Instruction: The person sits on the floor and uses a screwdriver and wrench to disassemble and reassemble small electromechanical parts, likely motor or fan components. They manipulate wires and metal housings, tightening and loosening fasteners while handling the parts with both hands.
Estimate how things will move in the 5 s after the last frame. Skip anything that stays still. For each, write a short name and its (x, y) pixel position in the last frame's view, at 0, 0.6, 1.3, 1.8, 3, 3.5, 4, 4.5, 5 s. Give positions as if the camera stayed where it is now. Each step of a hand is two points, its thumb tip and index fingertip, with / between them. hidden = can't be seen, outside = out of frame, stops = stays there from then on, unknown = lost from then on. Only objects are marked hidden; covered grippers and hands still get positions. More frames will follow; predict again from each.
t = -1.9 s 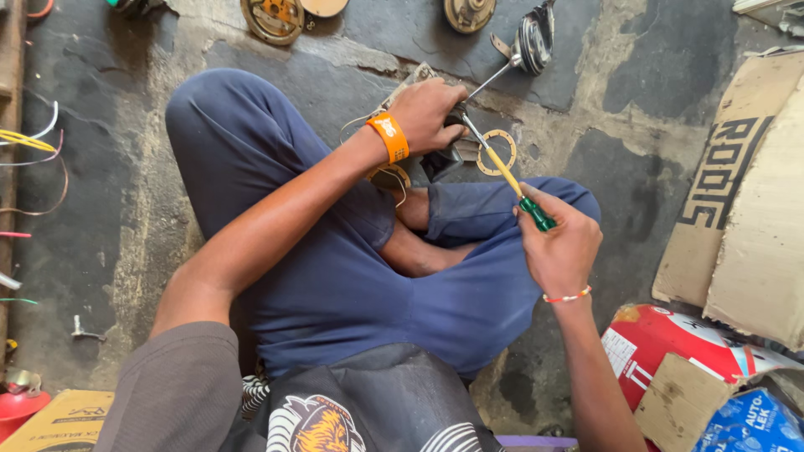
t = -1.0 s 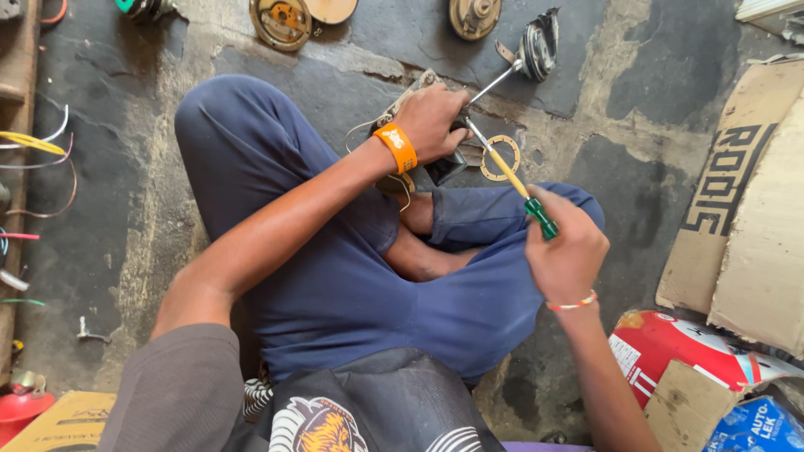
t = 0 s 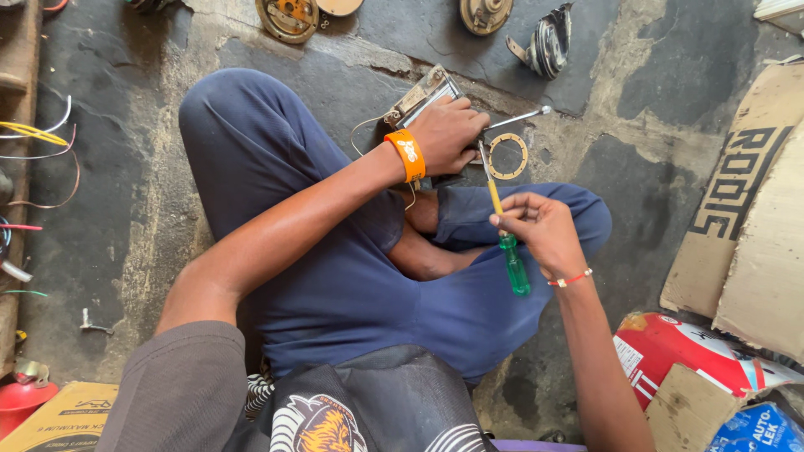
green-handled yellow screwdriver: (500, 216) (504, 207) (501, 210) (500, 216) (537, 190) (521, 108) stops
small silver wrench: (516, 118) (512, 105) (514, 112) (517, 120) (516, 119) (514, 120) (499, 123) (518, 116) (490, 110)
black and brass vehicle horn: (460, 146) (464, 151) (464, 149) (467, 151) (470, 149) (470, 163) (465, 173) (462, 136) (447, 72)
left hand: (475, 154)/(477, 130) (481, 150)/(476, 125) (478, 153)/(476, 129) (478, 158)/(476, 134) (481, 160)/(476, 134) (490, 169)/(485, 138) (487, 169)/(488, 138) (480, 119)/(471, 105) (444, 37)/(441, 39)
right hand: (495, 218)/(496, 207) (502, 210)/(491, 196) (504, 208)/(483, 206) (493, 212)/(489, 211) (536, 167)/(530, 168) (519, 110)/(506, 115) (499, 121)/(469, 123) (505, 123)/(490, 136) (488, 113)/(484, 112)

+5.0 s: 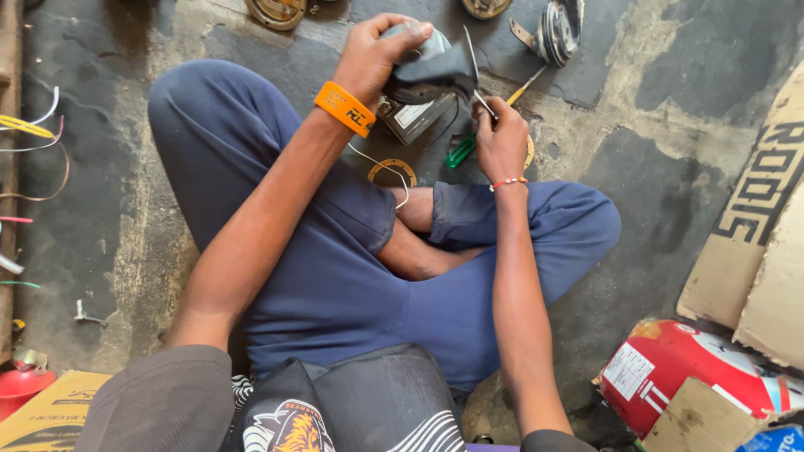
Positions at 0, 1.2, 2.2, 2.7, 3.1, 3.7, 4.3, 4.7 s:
small silver wrench: (485, 105) (463, 154) (503, 117) (500, 120) (473, 143) (487, 129) (475, 124) (451, 141)
black and brass vehicle horn: (430, 68) (459, 104) (435, 105) (429, 126) (440, 132) (481, 74) (434, 77) (434, 76)
left hand: (424, 31)/(424, 32) (447, 43)/(474, 56) (454, 59)/(450, 78) (455, 97)/(450, 98) (464, 127)/(466, 75) (472, 89)/(472, 39) (436, 47)/(440, 50) (439, 55)/(439, 52)
right hand: (482, 108)/(478, 107) (481, 126)/(435, 125) (491, 108)/(473, 89) (500, 119)/(487, 111) (475, 118)/(458, 125) (498, 112)/(481, 110) (478, 127)/(472, 121) (454, 127)/(447, 133)

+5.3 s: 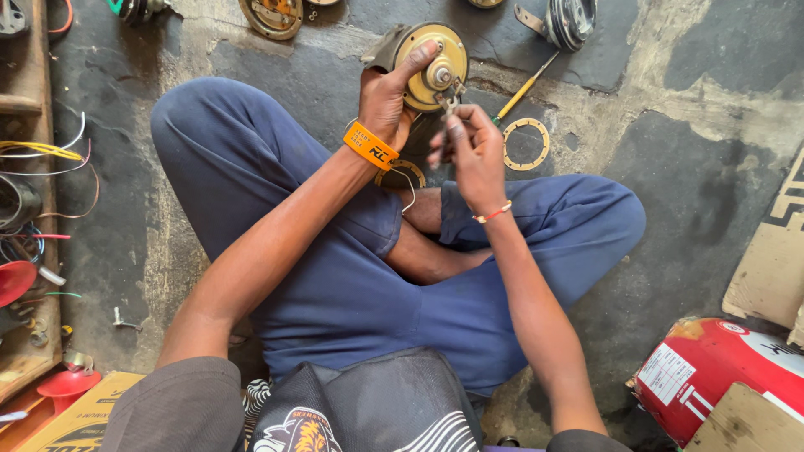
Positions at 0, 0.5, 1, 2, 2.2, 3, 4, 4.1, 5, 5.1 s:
small silver wrench: (448, 126) (439, 136) (466, 130) (438, 123) (436, 126) (455, 118) (444, 129) stops
black and brass vehicle horn: (427, 67) (425, 67) (422, 61) (412, 51) (411, 52) (422, 62) stops
left hand: (431, 49)/(434, 44) (422, 45)/(429, 41) (415, 37)/(424, 34) (400, 32)/(411, 26) (400, 32)/(411, 25) (417, 35)/(427, 34) (415, 39)/(420, 30) stops
right hand: (452, 117)/(444, 124) (444, 122)/(442, 120) (464, 120)/(468, 122) (439, 131)/(428, 138) (437, 133)/(426, 139) (466, 125)/(451, 131) (446, 126)/(438, 135) stops

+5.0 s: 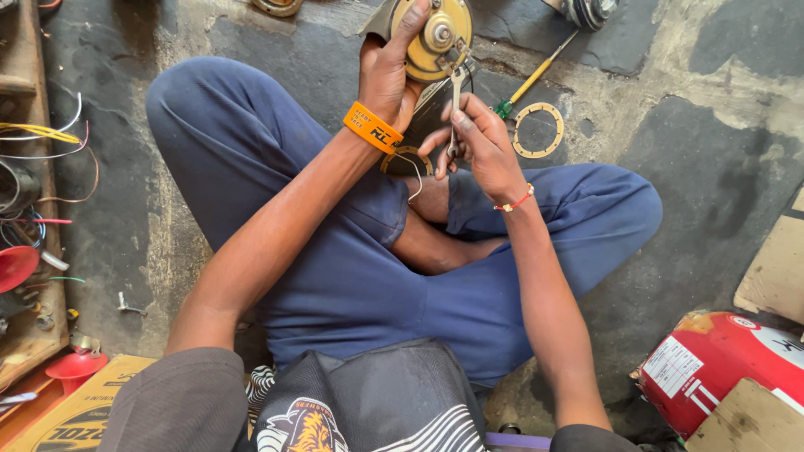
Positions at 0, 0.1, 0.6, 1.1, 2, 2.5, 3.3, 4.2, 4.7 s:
small silver wrench: (455, 110) (457, 110) (446, 114) (458, 109) (478, 106) (495, 104) (453, 115) (480, 110) (479, 115)
black and brass vehicle horn: (428, 34) (430, 37) (436, 40) (430, 40) (442, 48) (438, 38) (436, 40) (447, 54) (446, 56)
left hand: (418, 12)/(427, 4) (421, 14)/(428, 4) (426, 22)/(433, 12) (419, 16)/(428, 10) (444, 19)/(449, 22) (433, 12)/(439, 15) (433, 19)/(438, 15) (448, 24)/(453, 32) (447, 27)/(452, 37)
right hand: (459, 109)/(448, 118) (459, 108)/(448, 117) (450, 110)/(437, 116) (457, 110)/(442, 120) (481, 114)/(467, 124) (496, 109)/(488, 126) (457, 114)/(442, 118) (488, 114)/(470, 118) (484, 120)/(469, 128)

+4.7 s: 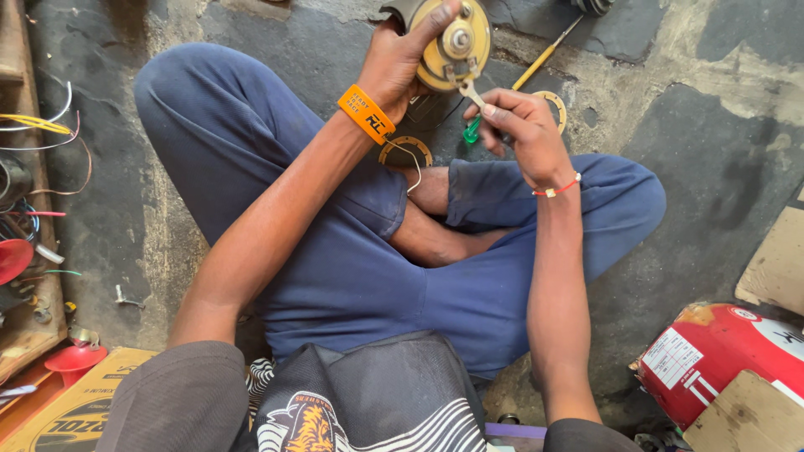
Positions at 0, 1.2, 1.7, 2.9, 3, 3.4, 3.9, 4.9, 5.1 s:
small silver wrench: (481, 105) (478, 102) (477, 115) (471, 110) (474, 106) (477, 108) (516, 69) (509, 34) (552, 34)
black and brass vehicle horn: (447, 43) (450, 47) (445, 33) (446, 34) (452, 30) (454, 38) (459, 24) (444, 52) (443, 50)
left hand: (448, 12)/(453, 22) (446, 17)/(454, 26) (441, 5)/(448, 6) (438, 68)/(392, 27) (430, 66)/outside (422, 87)/(488, 31) (458, 73)/(497, 20) (446, 82)/(461, 12) (427, 60)/(475, 21)
right hand: (486, 110)/(470, 118) (486, 106)/(467, 108) (473, 101)/(460, 110) (462, 94)/(484, 32) (465, 88)/(487, 37) (485, 94)/(477, 79) (500, 64)/(489, 47) (492, 31)/(476, 25) (532, 35)/(525, 22)

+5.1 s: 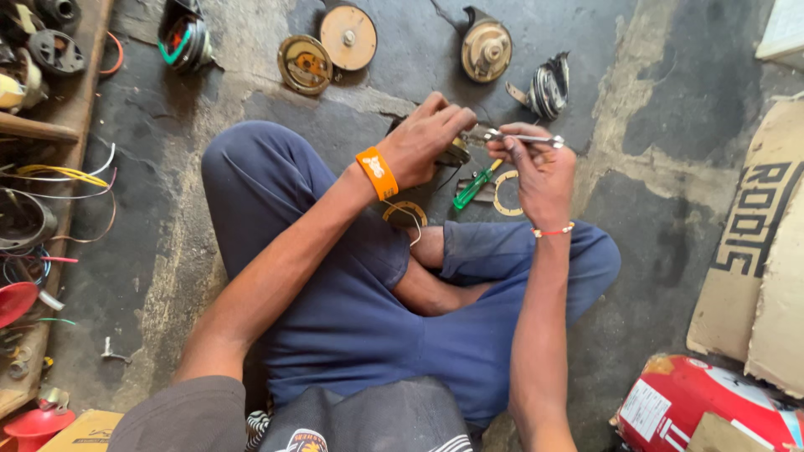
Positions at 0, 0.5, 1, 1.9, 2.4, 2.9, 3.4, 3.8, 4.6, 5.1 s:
green-handled yellow screwdriver: (494, 167) (494, 167) (494, 167) (494, 167) (504, 167) (500, 196) (489, 200) (496, 200) (499, 207) (504, 216)
small silver wrench: (523, 138) (509, 153) (512, 150) (512, 128) (484, 81) (473, 63) (475, 70) (477, 78) (497, 93) (493, 85)
black and brass vehicle horn: (445, 146) (451, 147) (453, 141) (462, 140) (454, 128) (449, 118) (449, 118) (450, 123) (457, 134) (459, 132)
left hand: (432, 153)/(469, 128) (439, 156)/(483, 129) (446, 164)/(484, 137) (463, 158)/(483, 125) (464, 142)/(462, 107) (460, 136)/(451, 101) (461, 134)/(453, 103) (461, 137)/(454, 105) (454, 143)/(472, 106) (467, 143)/(467, 116)
right hand: (509, 139)/(503, 130) (498, 156)/(495, 147) (499, 151)/(496, 142) (492, 137)/(492, 129) (482, 177)/(504, 180) (518, 226)/(512, 207) (494, 229)/(498, 209) (511, 230)/(507, 206) (499, 238)/(506, 201) (526, 244)/(512, 213)

